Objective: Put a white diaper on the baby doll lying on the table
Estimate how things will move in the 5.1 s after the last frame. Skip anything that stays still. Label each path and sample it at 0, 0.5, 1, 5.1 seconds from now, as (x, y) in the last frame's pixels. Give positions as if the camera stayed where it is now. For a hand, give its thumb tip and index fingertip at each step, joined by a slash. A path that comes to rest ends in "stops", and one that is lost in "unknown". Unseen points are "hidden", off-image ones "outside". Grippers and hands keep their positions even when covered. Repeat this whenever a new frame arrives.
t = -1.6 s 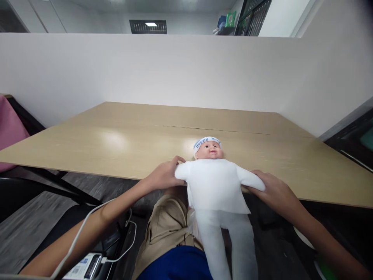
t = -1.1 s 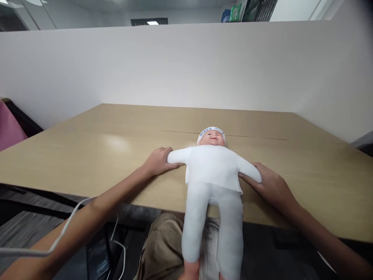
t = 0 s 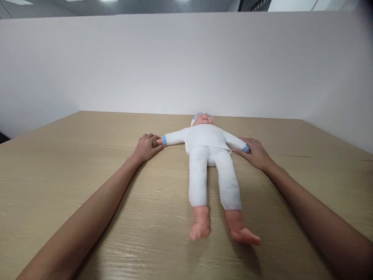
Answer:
left hand: (164, 146)/(160, 142) (158, 153)/(152, 142) (161, 163)/(156, 150) outside
right hand: (234, 149)/(235, 141) (249, 152)/(256, 150) (246, 163)/(249, 153) unknown

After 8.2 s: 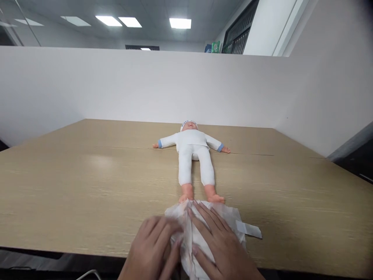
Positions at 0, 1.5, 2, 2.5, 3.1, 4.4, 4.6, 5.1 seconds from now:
baby doll in white outfit: (193, 146) (185, 138) (183, 136) (190, 142) (189, 147) (190, 142) (190, 144) (190, 154)
white diaper: (201, 237) (197, 195) (192, 174) (192, 175) (192, 175) (190, 149) (190, 151) (190, 164)
left hand: (177, 244)/(185, 238) (204, 144)/(211, 134) (200, 145)/(210, 133) (196, 165)/(204, 151) (168, 176)/(183, 173) (186, 133)/(184, 137) (183, 134)/(183, 140) (176, 144)/(176, 146)
right hand: (197, 244)/(187, 213) (182, 164)/(180, 152) (194, 151)/(193, 152) (203, 162)/(197, 149) (215, 178)/(205, 176) unknown

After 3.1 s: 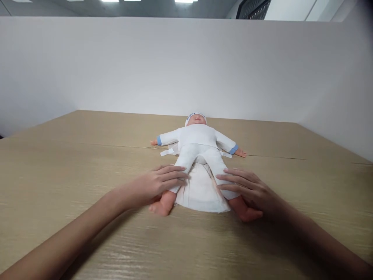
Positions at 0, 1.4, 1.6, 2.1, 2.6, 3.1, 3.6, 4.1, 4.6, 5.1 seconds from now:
baby doll in white outfit: (199, 148) (200, 140) (199, 143) (200, 158) stops
white diaper: (201, 180) (199, 148) (198, 151) (198, 168) (202, 172) (202, 173) (201, 172) (197, 170) (196, 173) (198, 174)
left hand: (171, 189)/(192, 186) (195, 130)/(192, 133) (190, 131)/(190, 137) (182, 145)/(181, 146) (225, 157)/(220, 153) (223, 166)/(216, 149) (213, 163)/(214, 140) (167, 167)/(161, 166) (170, 151)/(159, 161) (167, 150)/(158, 160)

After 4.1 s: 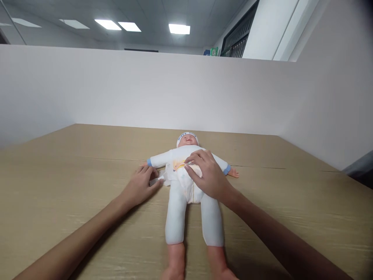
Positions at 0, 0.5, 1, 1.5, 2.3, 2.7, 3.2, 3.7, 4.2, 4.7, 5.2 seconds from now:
white diaper: (190, 181) (189, 185) (191, 185) (191, 185) (190, 181) (196, 186) stops
left hand: (162, 179)/(157, 178) (165, 165)/(155, 174) (163, 163)/(155, 173) (179, 162)/(173, 170) (174, 160)/(171, 158) (195, 220)/(192, 221) (195, 204)/(185, 204) (192, 203)/(187, 200) (192, 203)/(186, 194) (192, 203)/(182, 189) (193, 206)/(189, 199)
right hand: (188, 167)/(186, 165) (178, 167)/(188, 166) (178, 170)/(171, 179) (176, 168)/(182, 168) (193, 162)/(190, 158) (209, 214)/(211, 213) (203, 206)/(205, 205) (202, 209)/(203, 203) (199, 208)/(204, 201) (204, 205)/(207, 199) (201, 205)/(202, 201)

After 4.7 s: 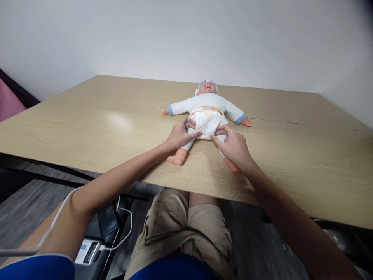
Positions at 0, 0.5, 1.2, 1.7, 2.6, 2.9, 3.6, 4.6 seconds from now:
left hand: (202, 134)/(195, 125) (203, 133)/(200, 131) (204, 132)/(204, 129) (205, 132)/(204, 128) (205, 131)/(204, 129) (205, 132)/(204, 129) (203, 133)/(202, 132) (202, 128)/(195, 125)

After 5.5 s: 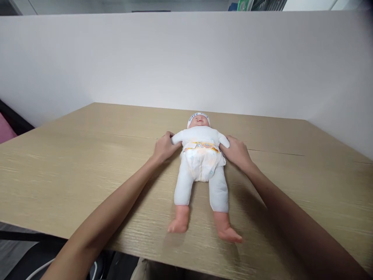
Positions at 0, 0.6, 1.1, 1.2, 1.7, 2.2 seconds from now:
baby doll in white outfit: (201, 152) outside outside outside outside outside
white diaper: (202, 162) hidden outside outside hidden hidden
left hand: (182, 143)/(175, 138) outside outside outside outside unknown
right hand: (221, 143)/(221, 144) outside/(250, 230) outside outside outside outside

